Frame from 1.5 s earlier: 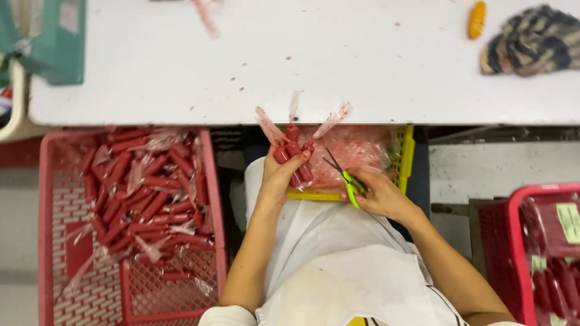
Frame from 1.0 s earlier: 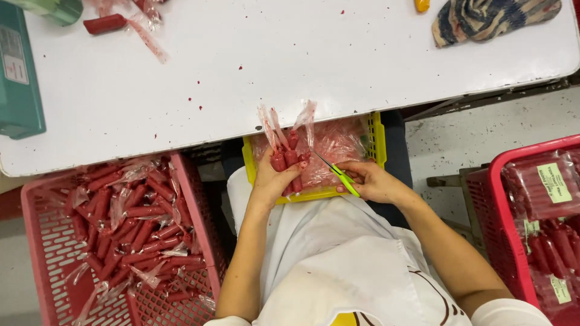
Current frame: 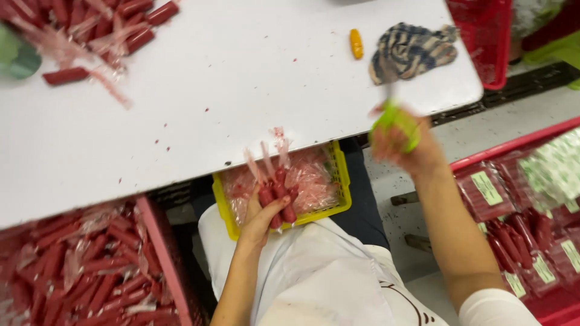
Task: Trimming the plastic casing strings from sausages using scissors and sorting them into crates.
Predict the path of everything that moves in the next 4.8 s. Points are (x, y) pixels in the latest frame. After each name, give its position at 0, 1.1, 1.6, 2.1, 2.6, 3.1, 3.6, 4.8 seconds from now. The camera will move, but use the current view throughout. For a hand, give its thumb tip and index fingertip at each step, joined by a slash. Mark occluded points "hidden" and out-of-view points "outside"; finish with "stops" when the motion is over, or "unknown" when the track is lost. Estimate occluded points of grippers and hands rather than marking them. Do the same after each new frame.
green-handled scissors: (391, 113) (310, 208) (311, 208) (311, 212) (314, 214) (310, 207) (304, 206) (341, 198)
bunch of red sausages: (276, 197) (271, 202) (276, 200) (275, 202) (277, 198) (275, 199) (276, 201) (284, 184)
left hand: (292, 197)/(277, 181) (282, 218)/(270, 185) (280, 217)/(276, 185) (278, 221)/(273, 191) (278, 219)/(269, 190) (278, 217)/(268, 192) (277, 219)/(269, 195) (304, 192)/(301, 172)
right hand: (393, 130)/(381, 107) (316, 225)/(304, 203) (317, 223)/(305, 202) (315, 228)/(305, 207) (320, 226)/(307, 207) (314, 221)/(303, 203) (308, 222)/(298, 202) (333, 215)/(333, 187)

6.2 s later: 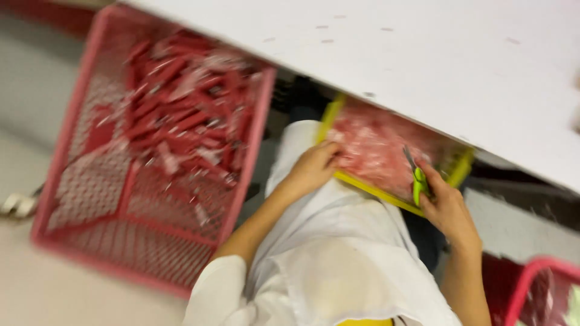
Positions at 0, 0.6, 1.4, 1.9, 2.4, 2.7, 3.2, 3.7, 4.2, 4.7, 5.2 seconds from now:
green-handled scissors: (418, 177) (396, 156) (403, 163) (401, 173) (398, 175) (400, 178) (403, 180) (397, 181) (370, 175) (360, 178) (392, 179)
bunch of red sausages: hidden hidden (155, 85) (173, 101) (175, 87) (176, 78) (179, 62) (182, 66) (185, 71) (188, 75) (351, 147)
left hand: (336, 160)/(343, 156) (187, 133)/(191, 118) (168, 99)/(158, 87) (191, 113)/(172, 94) (203, 114)/(206, 96) (201, 121)/(208, 107) (196, 79)/(177, 63) (217, 100)/(194, 80) (212, 98)/(209, 68) (208, 90)/(186, 65) (356, 171)/(358, 126)
right hand: (423, 197)/(422, 165) (405, 176)/(398, 148) (409, 181)/(407, 153) (409, 192)/(405, 166) (405, 192)/(403, 167) (407, 196)/(405, 172) (410, 199)/(408, 176) (404, 201)/(402, 175) (380, 193)/(374, 167) (366, 198)/(362, 170) (381, 200)/(391, 171)

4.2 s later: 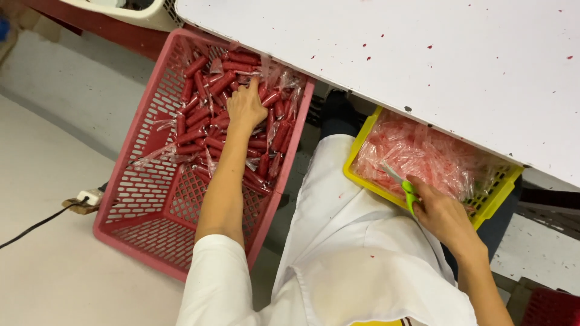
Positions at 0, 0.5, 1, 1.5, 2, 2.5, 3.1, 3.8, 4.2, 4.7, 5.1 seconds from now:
green-handled scissors: (405, 187) (395, 190) (429, 191) (434, 213) (426, 215) (430, 218) (432, 213) (432, 211) (445, 221) (431, 195) (453, 180)
bunch of red sausages: (234, 84) (236, 88) (387, 158) (406, 175) (394, 174) (392, 175) (403, 187) (409, 191) (399, 176) (418, 163) (417, 164)
left hand: (255, 109)/(254, 82) (253, 102)/(234, 80) (392, 182)/(394, 138) (403, 193)/(417, 154) (390, 192)/(408, 156) (383, 195)/(406, 162) (392, 198)/(418, 174) (394, 202)/(435, 173) (396, 178)/(415, 173) (418, 156)/(434, 155) (400, 170)/(403, 159)
right hand: (416, 206)/(410, 179) (401, 210)/(397, 182) (417, 212)/(428, 183) (428, 231)/(431, 204) (420, 231)/(424, 205) (426, 235)/(427, 205) (429, 233)/(429, 209) (428, 227)/(427, 206) (437, 234)/(447, 210) (414, 204)/(439, 179) (432, 186)/(462, 167)

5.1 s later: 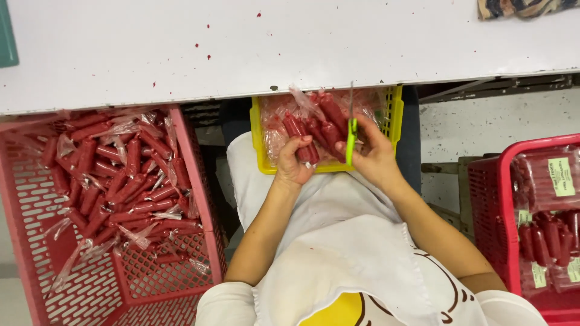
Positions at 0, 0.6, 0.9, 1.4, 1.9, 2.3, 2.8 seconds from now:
green-handled scissors: (351, 131) (352, 148) (352, 162) (355, 168) (358, 162) (351, 165) (348, 165)
bunch of red sausages: (317, 131) (308, 142) (310, 151) (313, 153) (311, 154) (317, 152) (318, 158)
left hand: (308, 142)/(306, 130) (309, 149)/(310, 133) (311, 163)/(313, 148) (311, 165)/(315, 148) (310, 167)/(316, 148) (317, 169)/(329, 139) (316, 179)/(327, 135)
right hand: (337, 147)/(352, 115) (360, 169)/(350, 139) (359, 182)/(347, 159) (357, 187)/(346, 162) (361, 181)/(353, 156) (354, 187)/(344, 161) (356, 181)/(346, 160)

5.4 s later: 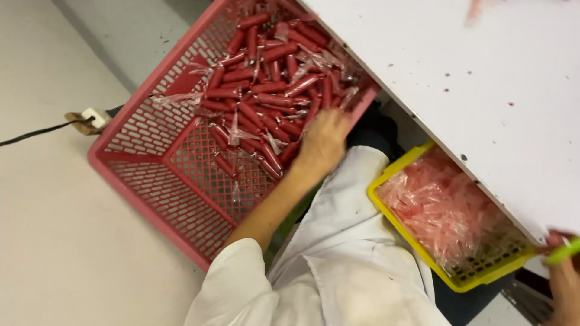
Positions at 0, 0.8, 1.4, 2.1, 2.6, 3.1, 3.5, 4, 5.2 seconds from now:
green-handled scissors: (565, 251) (533, 155) (544, 150) (549, 177) (436, 238) (436, 255) (429, 243) (431, 255) (431, 251)
bunch of red sausages: hidden hidden (282, 53) (296, 85) (427, 188) (445, 215) (442, 218) (434, 210) (435, 214)
left hand: (334, 130)/(346, 119) (273, 122)/(277, 96) (278, 71)/(273, 44) (297, 105)/(282, 80) (414, 209)/(435, 171) (426, 226)/(453, 200) (419, 221)/(452, 205) (419, 224)/(444, 196) (418, 229)/(444, 203)
right hand: (545, 218)/(568, 203) (518, 150)/(533, 143) (522, 147)/(537, 142) (513, 173)/(533, 171) (421, 253)/(436, 230) (422, 268)/(435, 250) (415, 256)/(429, 239) (417, 268)/(432, 250) (417, 262)/(431, 244)

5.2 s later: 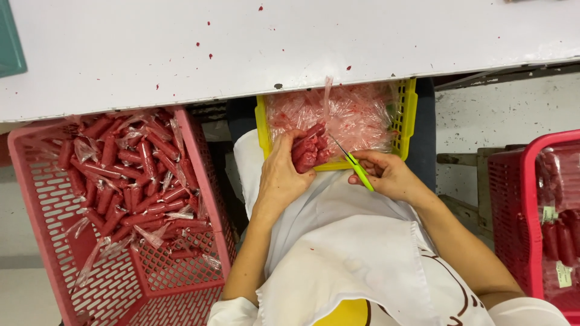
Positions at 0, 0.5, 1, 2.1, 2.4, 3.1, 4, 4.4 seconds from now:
green-handled scissors: (353, 161) (364, 162) (400, 155) hidden hidden (293, 53) (296, 48) (299, 47)
bunch of red sausages: (308, 149) (314, 161) (358, 139) hidden hidden hidden hidden hidden
bunch of red sausages: hidden hidden hidden hidden hidden hidden (58, 184) (67, 174)
left hand: (310, 172)/(305, 133) (309, 183)/(317, 143) (377, 153)/(366, 126) (328, 134)/(329, 133) (333, 152)/(329, 149) (141, 169)/(139, 161) (74, 178)/(62, 183) (84, 168)/(70, 170)
right hand: (352, 181)/(348, 155) (364, 180)/(357, 153) (379, 172)/(395, 124) unknown

